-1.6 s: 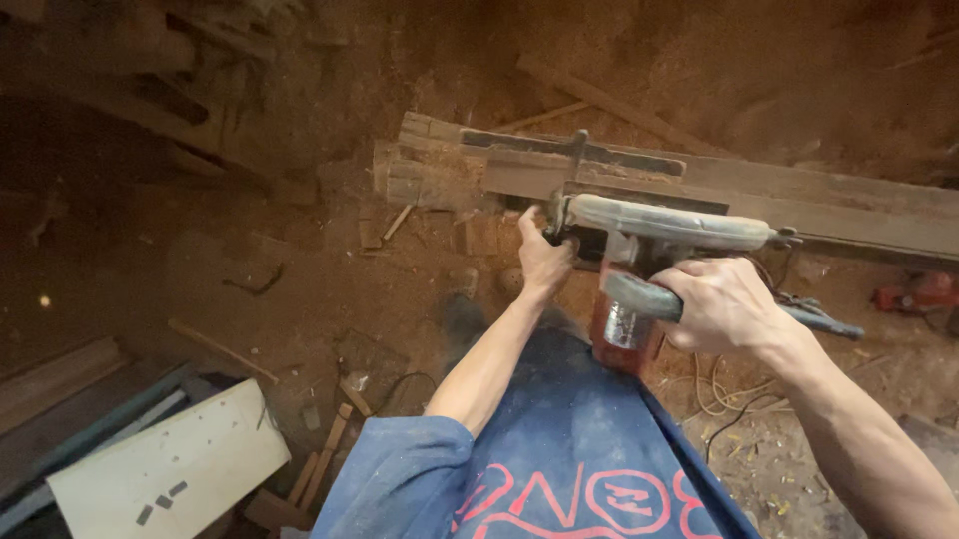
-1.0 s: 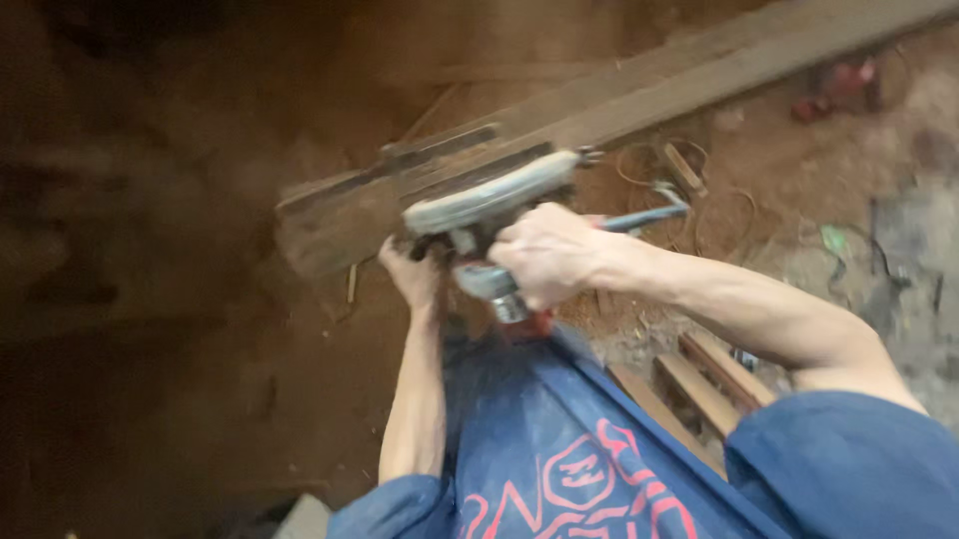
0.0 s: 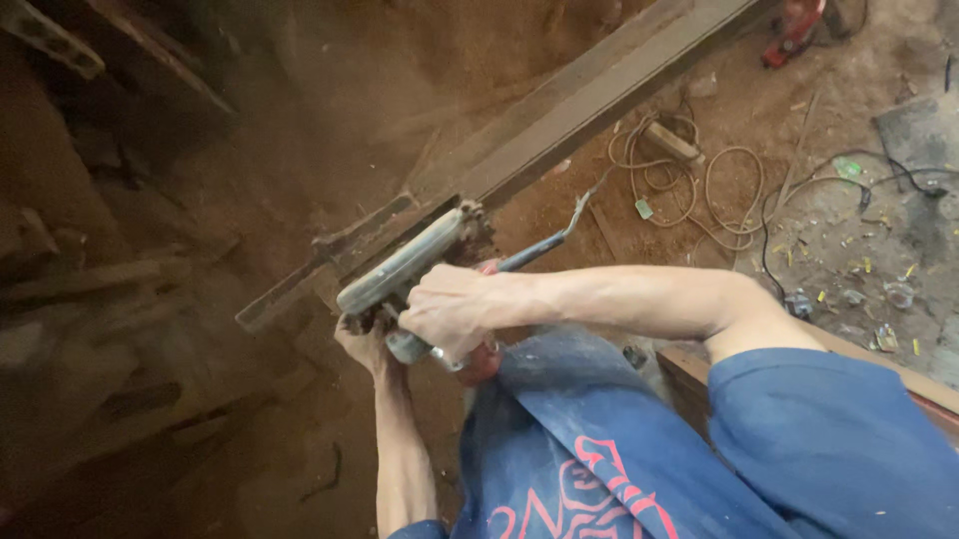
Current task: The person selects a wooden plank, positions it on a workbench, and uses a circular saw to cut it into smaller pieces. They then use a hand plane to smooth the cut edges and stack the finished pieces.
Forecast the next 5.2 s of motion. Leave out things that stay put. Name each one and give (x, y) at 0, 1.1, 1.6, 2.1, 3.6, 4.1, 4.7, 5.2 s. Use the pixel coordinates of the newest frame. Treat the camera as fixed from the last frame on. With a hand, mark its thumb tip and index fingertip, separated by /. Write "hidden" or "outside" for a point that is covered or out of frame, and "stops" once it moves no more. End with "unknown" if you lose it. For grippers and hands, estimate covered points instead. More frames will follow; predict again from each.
red and grey circular saw: (408, 292) (704, 355) (740, 372) (785, 375) outside outside outside outside
long pinkish-brown wooden plank: (607, 90) (646, 60) (685, 111) (705, 159) (608, 247) (639, 143) outside outside
left hand: (381, 310)/(353, 306) (434, 208)/(392, 195) (487, 283)/(495, 303) (589, 314)/(578, 307) (732, 205)/(715, 172) (745, 87)/(731, 56) outside outside
right hand: (448, 345)/(431, 329) (689, 385)/(698, 371) (731, 388)/(741, 370) (783, 387)/(797, 367) outside outside outside outside

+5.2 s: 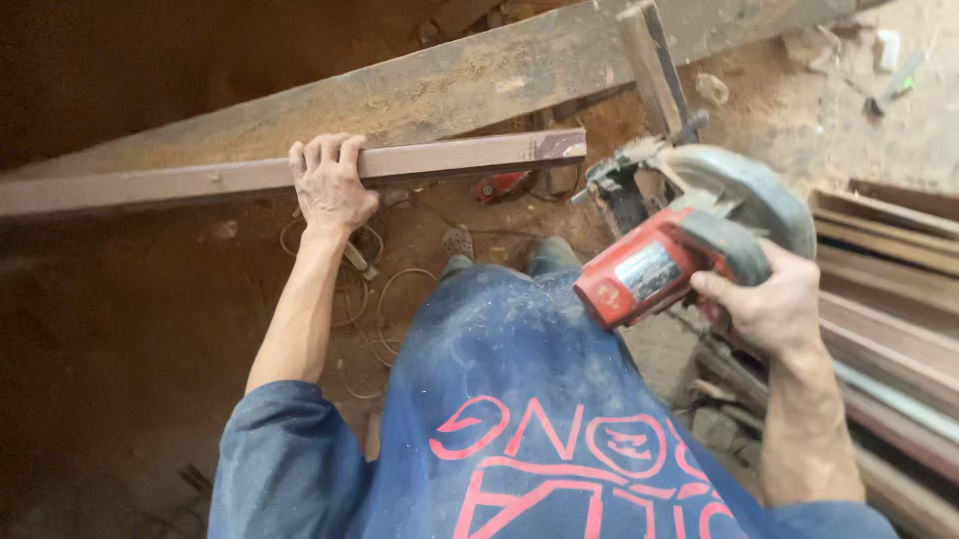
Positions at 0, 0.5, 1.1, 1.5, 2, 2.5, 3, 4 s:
red and grey circular saw: (697, 240) (701, 19) (651, 20) (664, 16) outside outside outside (664, 19)
long pinkish-brown wooden plank: (195, 183) (320, 171) (293, 182) (305, 240) (413, 221) (424, 213) (405, 212) (374, 158)
left hand: (365, 189)/(360, 141) (477, 154)/(433, 180) (551, 132)/(499, 182) (545, 194)/(539, 200) (532, 194)/(526, 205) (533, 194)/(520, 203) (534, 195)/(521, 204) (516, 114)/(517, 134)
right hand: (693, 276)/(708, 255) (739, 61)/(724, 27) (695, 32)/(664, 11) (698, 27)/(668, 13) outside (720, 6)/outside (705, 1)/outside (739, 11)/outside

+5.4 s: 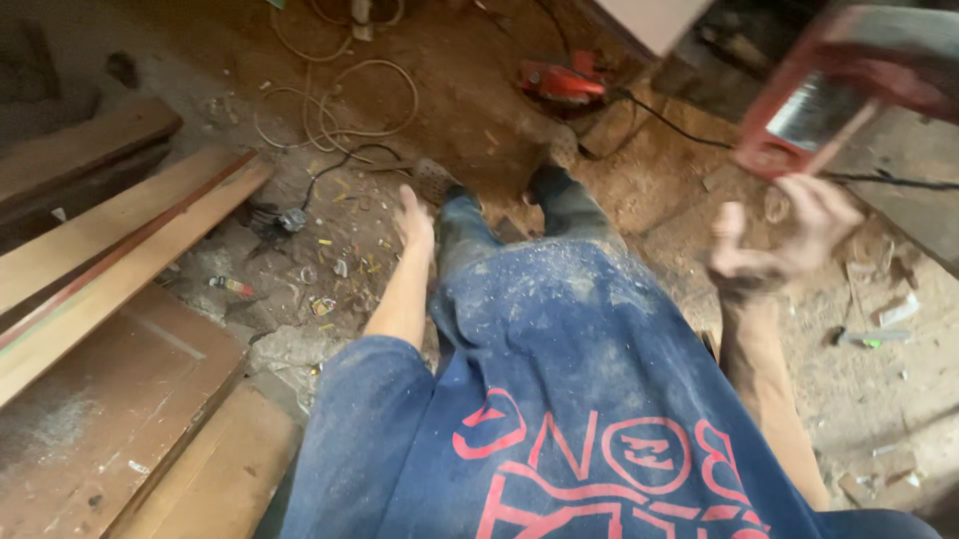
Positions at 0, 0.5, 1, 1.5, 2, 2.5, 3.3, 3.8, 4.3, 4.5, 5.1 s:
wooden marking gauge: hidden hidden hidden hidden hidden outside outside outside (434, 75) (364, 139) outside
left hand: (405, 185)/(409, 199) (313, 261)/(327, 272) (274, 197)/(279, 204) outside (312, 88)/(329, 91) (374, 177)/(384, 178) (428, 51)/(430, 52) (468, 67)/(465, 68) (355, 81)/(339, 85) (283, 128)/(281, 134) outside
right hand: (737, 207)/(781, 182) (504, 187)/(520, 169) (478, 129)/(490, 121) outside (492, 80)/(493, 75) (491, 130)/(502, 123) outside unknown

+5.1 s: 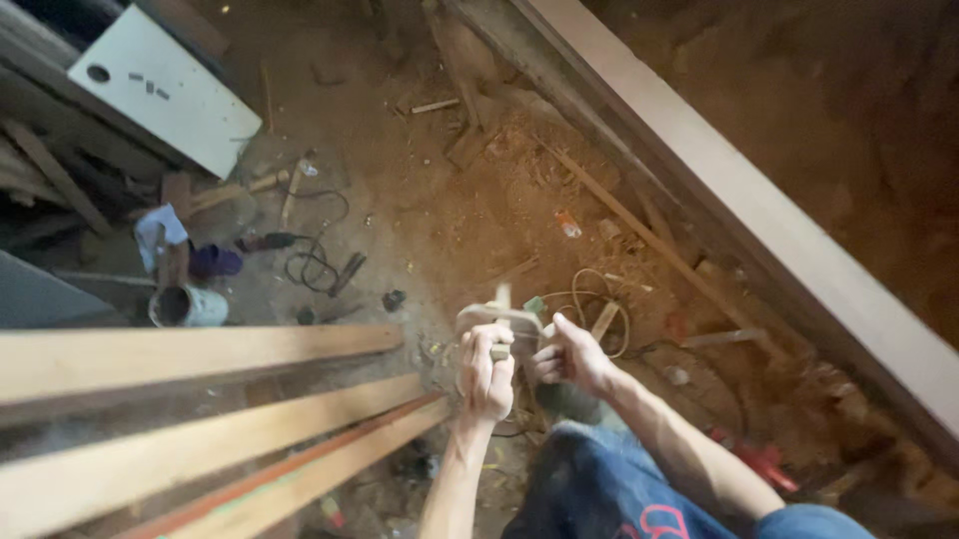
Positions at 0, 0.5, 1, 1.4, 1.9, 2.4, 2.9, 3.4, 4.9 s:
wooden marking gauge: (501, 319) (577, 184) (674, 294) (670, 245) (668, 240) (659, 244) (685, 280) (705, 323) (730, 333)
left hand: (507, 354)/(509, 339) (552, 134)/(570, 134) (670, 131)/(726, 95) (655, 119)/(732, 100) (640, 105)/(718, 103) (628, 117)/(705, 117) (643, 139)/(703, 129) (711, 165)/(739, 159) (718, 166)/(742, 160)
right hand: (564, 315)/(547, 332) (606, 156)/(593, 155) (714, 220)/(704, 262) (706, 180)/(688, 224) (701, 178)/(684, 222) (700, 180)/(683, 224) (735, 215)/(721, 245) (756, 254)/(749, 297) (777, 270)/(764, 308)

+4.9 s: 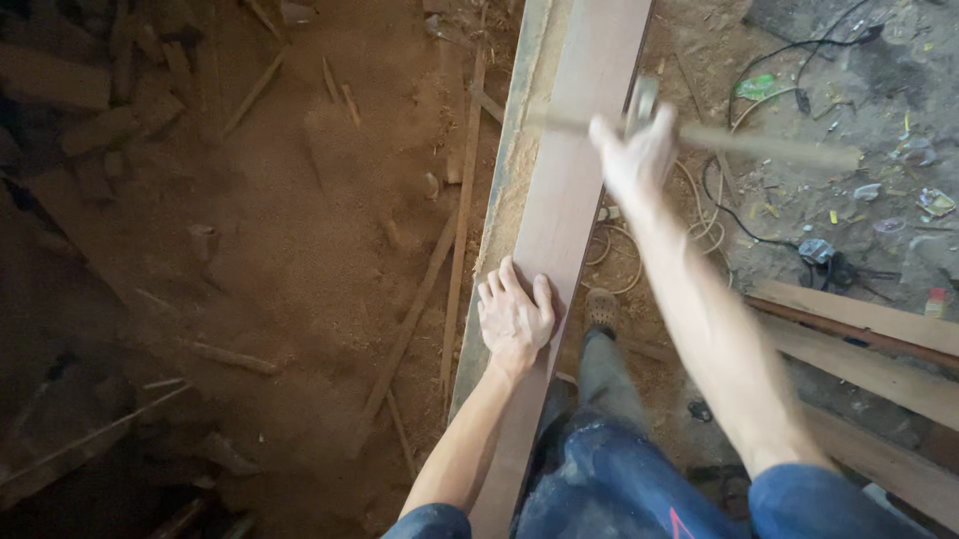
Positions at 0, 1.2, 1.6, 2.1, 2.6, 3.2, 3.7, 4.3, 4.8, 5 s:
long pinkish-brown wooden plank: (566, 187) (566, 187) (566, 187) (566, 187) (566, 187) (566, 187) (601, 137) (685, 71) (671, 37) (680, 10)
wooden marking gauge: (647, 124) (702, 296) (752, 254) (667, 152) (642, 40) hidden hidden hidden hidden hidden
left hand: (543, 279)/(504, 258) (554, 346)/(538, 335) (713, 267)/(707, 276) (661, 186)/(660, 188) (671, 75)/(668, 78) outside outside outside outside outside
right hand: (603, 135)/(648, 116) (706, 329)/(702, 297) (749, 277)/(765, 248) (675, 143)/(673, 124) (638, 44)/(631, 35) outside outside outside outside outside

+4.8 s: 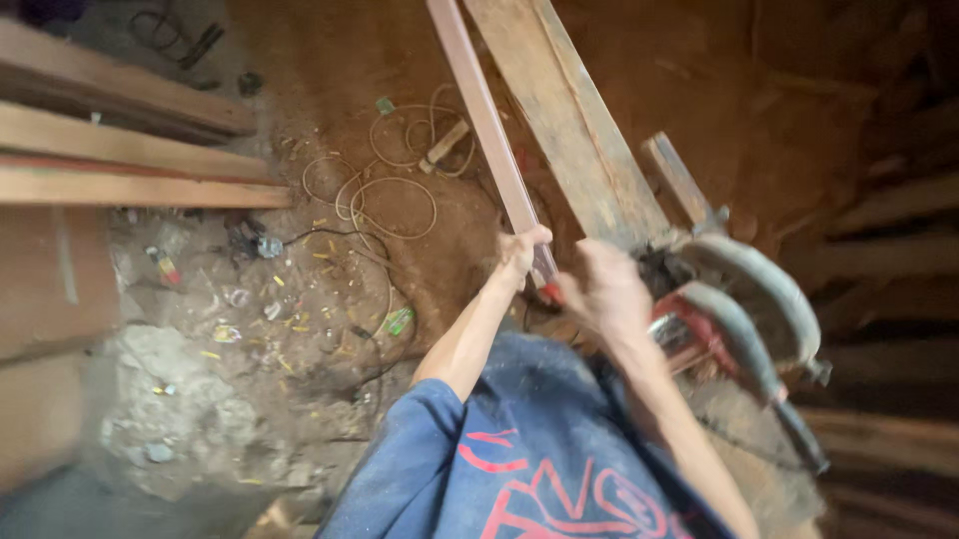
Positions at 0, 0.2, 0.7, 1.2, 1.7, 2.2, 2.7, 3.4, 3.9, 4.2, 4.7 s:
red and grey circular saw: (719, 314) (721, 314) (731, 314) (723, 312) (681, 357) (613, 327) (611, 313) (578, 260) (558, 221) (547, 197) (538, 163)
long pinkish-brown wooden plank: (479, 112) (490, 132) (567, 130) (550, 99) outside stops
left hand: (546, 234)/(537, 226) (544, 231)/(539, 230) (620, 199)/(574, 198) (612, 196)/(571, 191) (551, 223)/(558, 206) (586, 270)/(573, 209) (569, 253)/(572, 198) (546, 212)/(560, 175) (529, 183)/(534, 134) (519, 166)/(526, 116) (509, 137)/(519, 93)
right hand: (557, 277)/(581, 244) (705, 326)/(752, 309) (701, 355)/(714, 320) (688, 358)/(705, 327) (630, 402)/(662, 383) (586, 368)/(605, 335) (600, 358)/(604, 321) (564, 297)/(573, 260) (545, 252)/(552, 224) (529, 224)/(539, 197) (506, 176)/(523, 163)

